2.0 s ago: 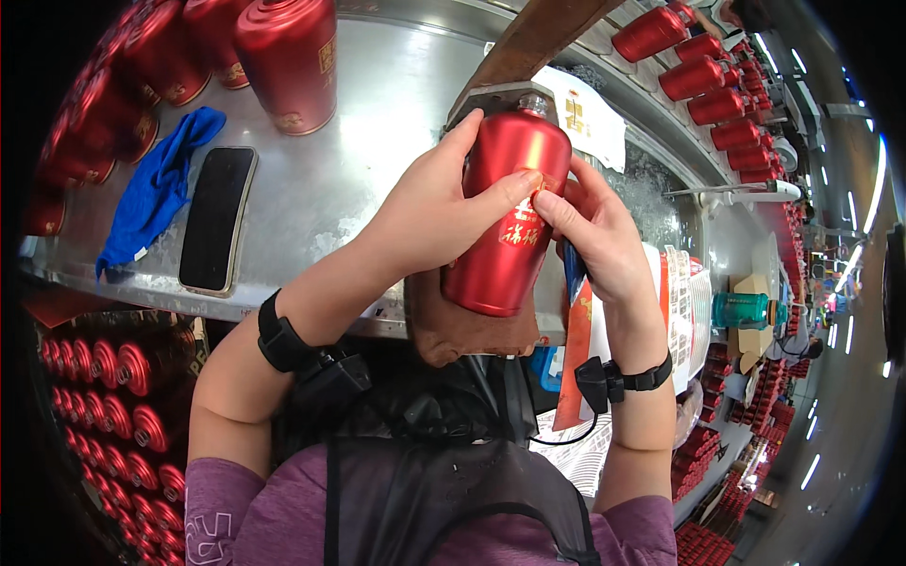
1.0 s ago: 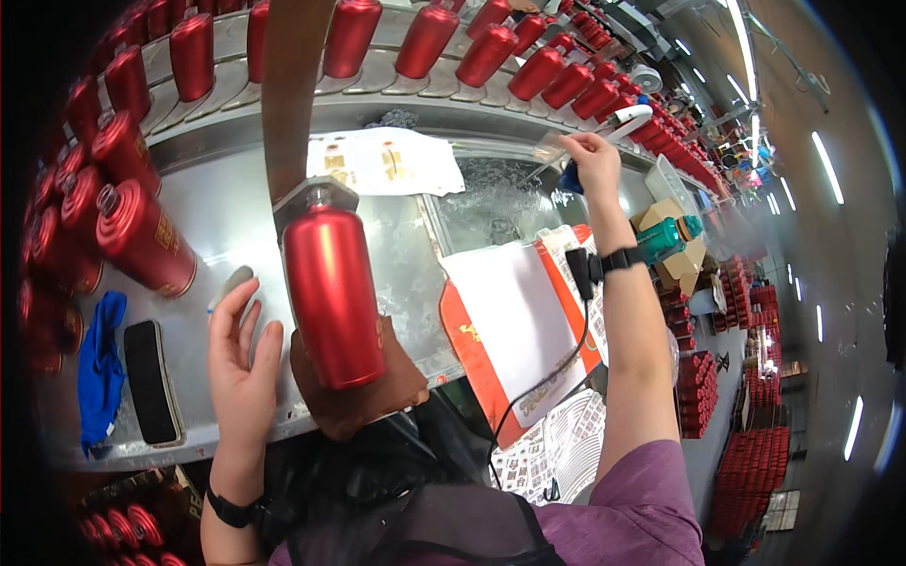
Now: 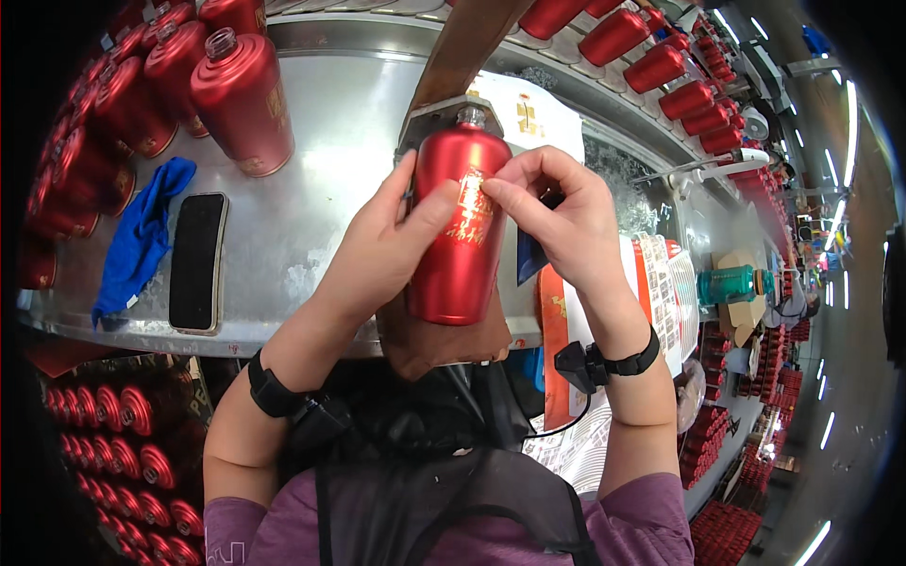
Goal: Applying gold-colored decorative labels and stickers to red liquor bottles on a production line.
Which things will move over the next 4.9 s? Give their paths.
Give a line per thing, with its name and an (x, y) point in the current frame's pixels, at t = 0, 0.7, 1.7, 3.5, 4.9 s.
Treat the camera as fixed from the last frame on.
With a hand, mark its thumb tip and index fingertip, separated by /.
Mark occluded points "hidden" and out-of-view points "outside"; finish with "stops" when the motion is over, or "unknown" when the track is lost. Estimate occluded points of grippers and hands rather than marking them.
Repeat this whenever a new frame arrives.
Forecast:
blue plastic scraper card: (529, 255) (533, 285) (530, 293) hidden (574, 243)
left hand: (445, 180)/(432, 159) (470, 183)/(461, 166) (481, 195)/(458, 165) (486, 207)/(461, 172) (477, 233)/(445, 163)
right hand: (489, 191)/(499, 186) (487, 219)/(500, 172) (497, 224)/(501, 180) unknown

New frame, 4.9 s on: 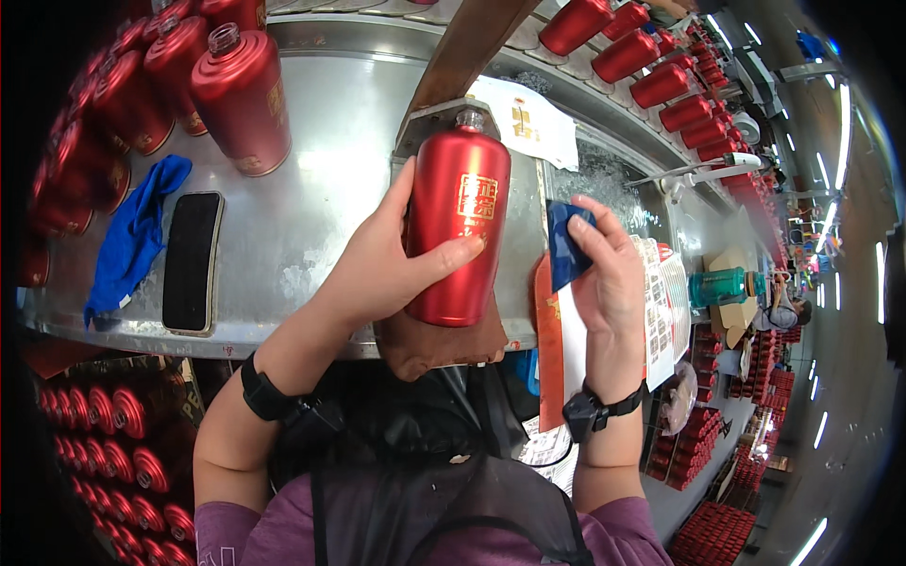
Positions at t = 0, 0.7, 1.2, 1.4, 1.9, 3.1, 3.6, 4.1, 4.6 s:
red liquor bottle: (457, 222) (453, 226) (454, 218) (442, 219) (435, 229) (432, 223) (439, 221) (433, 213) (434, 209)
blue plastic scraper card: (569, 245) (503, 198) (447, 288) (524, 157) (442, 123) (655, 207) (658, 203) (696, 356) (672, 355)
square gold character decal: (476, 209) (468, 225) (466, 213) (451, 208) (430, 208) hidden hidden hidden hidden
white faucet handle: hidden hidden hidden hidden (722, 204) (675, 187) stops
left hand: (473, 235)/(441, 165) (468, 246)/(423, 165) (458, 343)/(400, 195) (437, 338)/(390, 204) (431, 326)/(385, 205) (391, 317)/(365, 213) (403, 317)/(364, 215) (386, 302)/(361, 212) (371, 296)/(346, 213)
right hand: (570, 222)/(569, 197) (507, 187)/(504, 150) (488, 299)/(467, 276) (492, 211)/(484, 194) (441, 205)/(445, 190) (662, 181)/(670, 193) (675, 193)/(675, 200) (699, 326)/(695, 338) (681, 330)/(675, 337)

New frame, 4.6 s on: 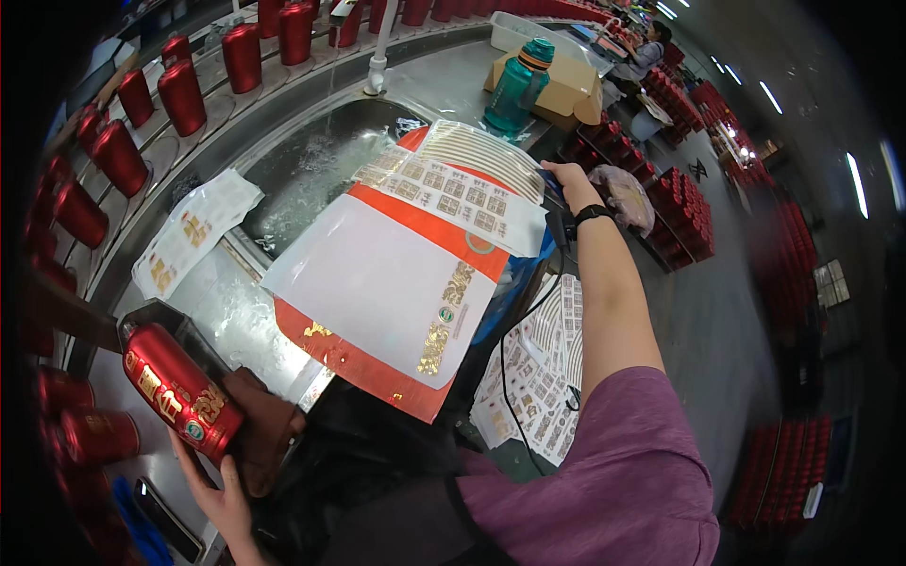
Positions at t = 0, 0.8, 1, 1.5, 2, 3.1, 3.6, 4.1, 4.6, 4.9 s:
blue plastic scraper card: (553, 188) (464, 193) (391, 350) (392, 404) (311, 477) (300, 435) (299, 437) (299, 432) (303, 411) (312, 396)
thin gold decal strip: hidden hidden hidden (288, 442) (269, 456) (241, 429) (240, 429) (238, 430) (244, 420) (264, 395)
left hand: (222, 454)/(171, 427) (200, 497)/(166, 465) (286, 479)/(214, 408) (268, 502)/(268, 495) (269, 476)/(264, 464) (232, 447)/(232, 449) (232, 446)/(231, 450) (228, 453)/(196, 438) (241, 429)/(183, 403) (251, 435)/(184, 411)
right hand: (538, 160)/(540, 171) (437, 170)/(437, 167) (341, 341)/(336, 330) (350, 382)/(340, 376) (279, 476)/(248, 450) (251, 422)/(259, 414) (250, 422)/(260, 412) (251, 418)/(263, 405) (259, 398)/(268, 392) (268, 383)/(276, 380)

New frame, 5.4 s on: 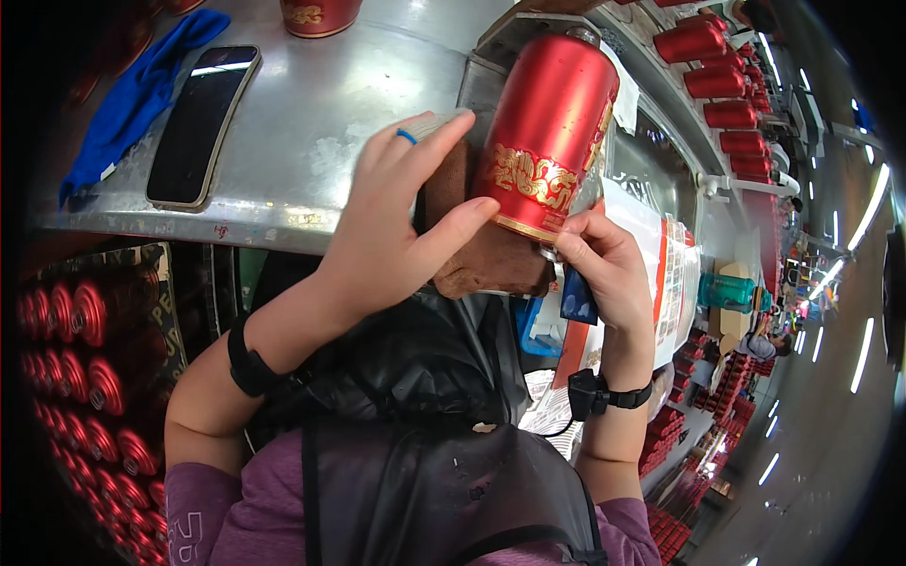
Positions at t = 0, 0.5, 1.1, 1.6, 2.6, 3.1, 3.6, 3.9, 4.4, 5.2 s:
blue plastic scraper card: (579, 296) (577, 295) (573, 295) (567, 295) (574, 309) (584, 318) (565, 304) (563, 304) (566, 300) (581, 314)
thin gold decal strip: (525, 229) (535, 236) (529, 239) (525, 237) (503, 226) (511, 228) (495, 223) (501, 226) (512, 235) (510, 230)
left hand: (477, 217)/(469, 120) (474, 291)/(508, 259) (460, 283)/(508, 257) (462, 280)/(509, 262) (486, 234)/(491, 122) (485, 231)/(490, 124) (477, 232)/(474, 126) (451, 265)/(482, 207) (460, 276)/(495, 255) (489, 227)/(549, 147)

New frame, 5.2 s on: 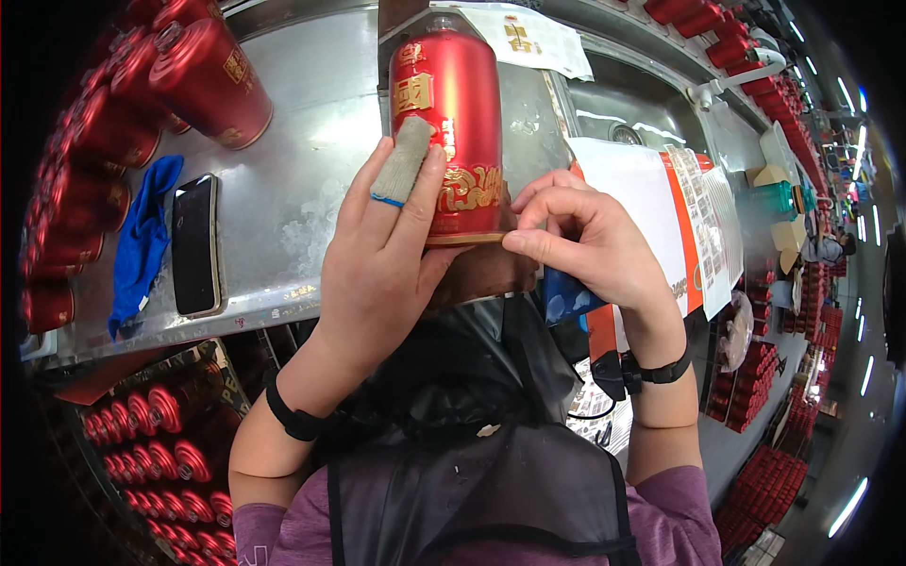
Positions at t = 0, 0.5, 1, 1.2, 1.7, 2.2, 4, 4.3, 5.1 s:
red liquor bottle: (447, 134) (445, 137) (439, 134) (439, 134) (435, 131) (435, 137) (430, 137) (426, 134) (421, 133)
blue plastic scraper card: (571, 294) (566, 287) (550, 285) (550, 285) (542, 286) (562, 296) (548, 293) (545, 291) (529, 279)
square gold character decal: hidden hidden hidden hidden hidden (495, 111) (440, 107) (436, 106) (395, 104)
thin gold decal strip: (467, 238) (456, 239) (452, 240) (469, 238) (476, 234) (450, 240) (442, 242) stops
left hand: (447, 242)/(449, 151) (442, 242)/(411, 151) (410, 288)/(427, 256) (433, 282)/(464, 258) (454, 287)/(485, 261) (449, 247)/(425, 139) (425, 241)/(388, 159) (423, 242)/(387, 159) (432, 238)/(371, 136)
right hand: (511, 244)/(527, 244) (509, 236)/(525, 237) (489, 239)/(506, 241) (487, 238)/(507, 239) (481, 241)/(499, 241) (506, 242)/(516, 242) (490, 237)/(500, 243) (489, 233)/(500, 239) (492, 203)/(479, 187)

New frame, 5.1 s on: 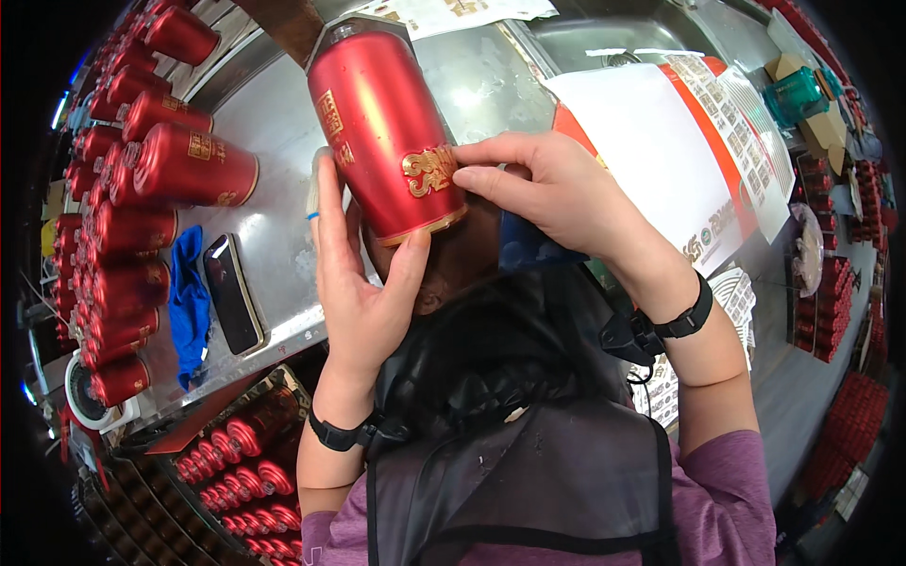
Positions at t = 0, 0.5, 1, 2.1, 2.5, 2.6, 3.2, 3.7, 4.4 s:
red liquor bottle: (385, 134) (378, 136) (375, 136) (383, 131) (386, 137) (390, 136) (405, 128) (402, 129) (395, 127)
blue plastic scraper card: (535, 245) (512, 256) (506, 255) (515, 99) (458, 124) (486, 99) (495, 125) (496, 153) (513, 117)
thin gold decal strip: (429, 226) (434, 222) (423, 226) (440, 219) (439, 222) (442, 220) stops
left hand: (417, 232)/(327, 160) (415, 222)/(327, 160) (388, 289)/(374, 248) (399, 284)/(415, 254) (403, 285)/(420, 259) (409, 285)/(425, 256) (418, 281)/(437, 249) (416, 282)/(428, 255) (408, 280)/(427, 250)
right hand: (465, 178)/(457, 165) (455, 185)/(465, 185) (454, 185)/(453, 173) (414, 77)/(430, 99) (346, 118)/(390, 99) (371, 101)/(401, 107) (384, 103)/(384, 104) (379, 135)/(415, 110) (406, 97)/(407, 104)

